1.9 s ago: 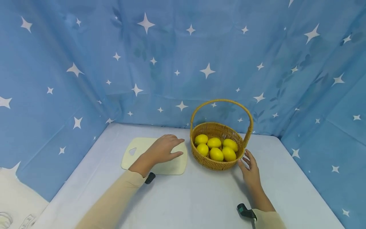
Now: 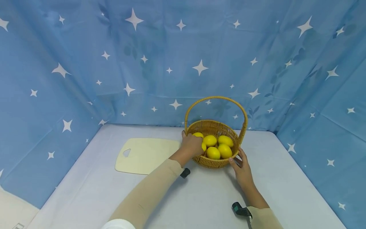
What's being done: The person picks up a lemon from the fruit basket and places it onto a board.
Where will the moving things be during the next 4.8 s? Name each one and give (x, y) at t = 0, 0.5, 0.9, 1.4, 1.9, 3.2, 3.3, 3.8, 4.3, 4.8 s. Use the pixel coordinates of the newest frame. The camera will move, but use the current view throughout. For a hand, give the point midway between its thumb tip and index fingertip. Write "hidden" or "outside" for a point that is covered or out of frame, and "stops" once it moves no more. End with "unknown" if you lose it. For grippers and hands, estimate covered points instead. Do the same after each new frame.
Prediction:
yellow lemon: (203, 148) (203, 139) (195, 139) (177, 137) (173, 144) stops
left hand: (205, 149) (207, 140) (199, 141) (181, 139) (175, 145) (174, 145) (174, 145) (173, 145) (182, 147) (197, 148)

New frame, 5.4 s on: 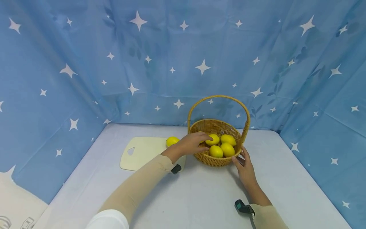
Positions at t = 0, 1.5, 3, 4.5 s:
yellow lemon: (216, 151) (217, 152) (212, 147) (183, 145)
left hand: (213, 146) (222, 153) (217, 149) (186, 147)

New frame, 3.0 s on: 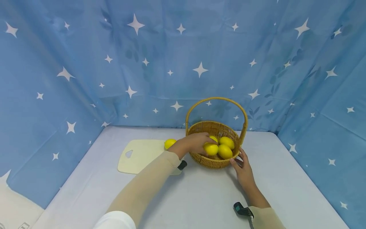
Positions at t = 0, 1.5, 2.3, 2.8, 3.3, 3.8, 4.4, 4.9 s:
yellow lemon: (210, 149) (181, 147) (158, 153) (156, 148) (155, 145) (155, 144) stops
left hand: (216, 151) (185, 149) (161, 154) (160, 149) (159, 145) (158, 144) (157, 144) (163, 143)

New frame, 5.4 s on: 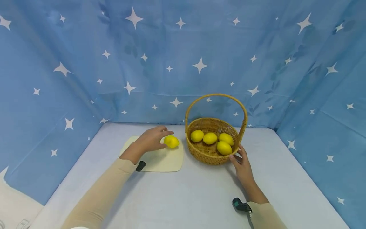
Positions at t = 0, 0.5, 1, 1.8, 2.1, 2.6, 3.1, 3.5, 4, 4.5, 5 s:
yellow lemon: (224, 148) (224, 148) (224, 148) (224, 148) (226, 149) (226, 150) (226, 151) (226, 151) (224, 151) (220, 148) (212, 146)
left hand: (174, 141) (192, 142) (211, 146) (231, 150) (234, 150) (233, 152) (231, 151) (231, 152) (231, 151) (224, 149) (215, 146)

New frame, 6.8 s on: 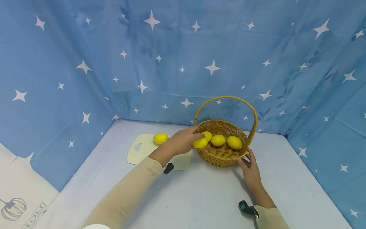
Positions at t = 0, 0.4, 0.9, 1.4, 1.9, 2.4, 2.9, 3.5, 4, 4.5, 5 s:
yellow lemon: (200, 142) (183, 142) (163, 139) (151, 139) (144, 138) stops
left hand: (202, 142) (186, 142) (165, 140) (153, 139) (145, 139) (146, 137) stops

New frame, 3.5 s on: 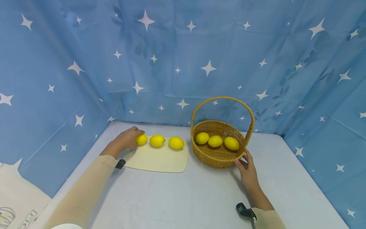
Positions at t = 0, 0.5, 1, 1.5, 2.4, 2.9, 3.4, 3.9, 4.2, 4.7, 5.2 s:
left hand: (144, 140) (144, 140) (144, 140) (144, 139) (153, 134) (171, 140) (193, 142) (212, 143) (219, 142) (231, 145) (242, 148)

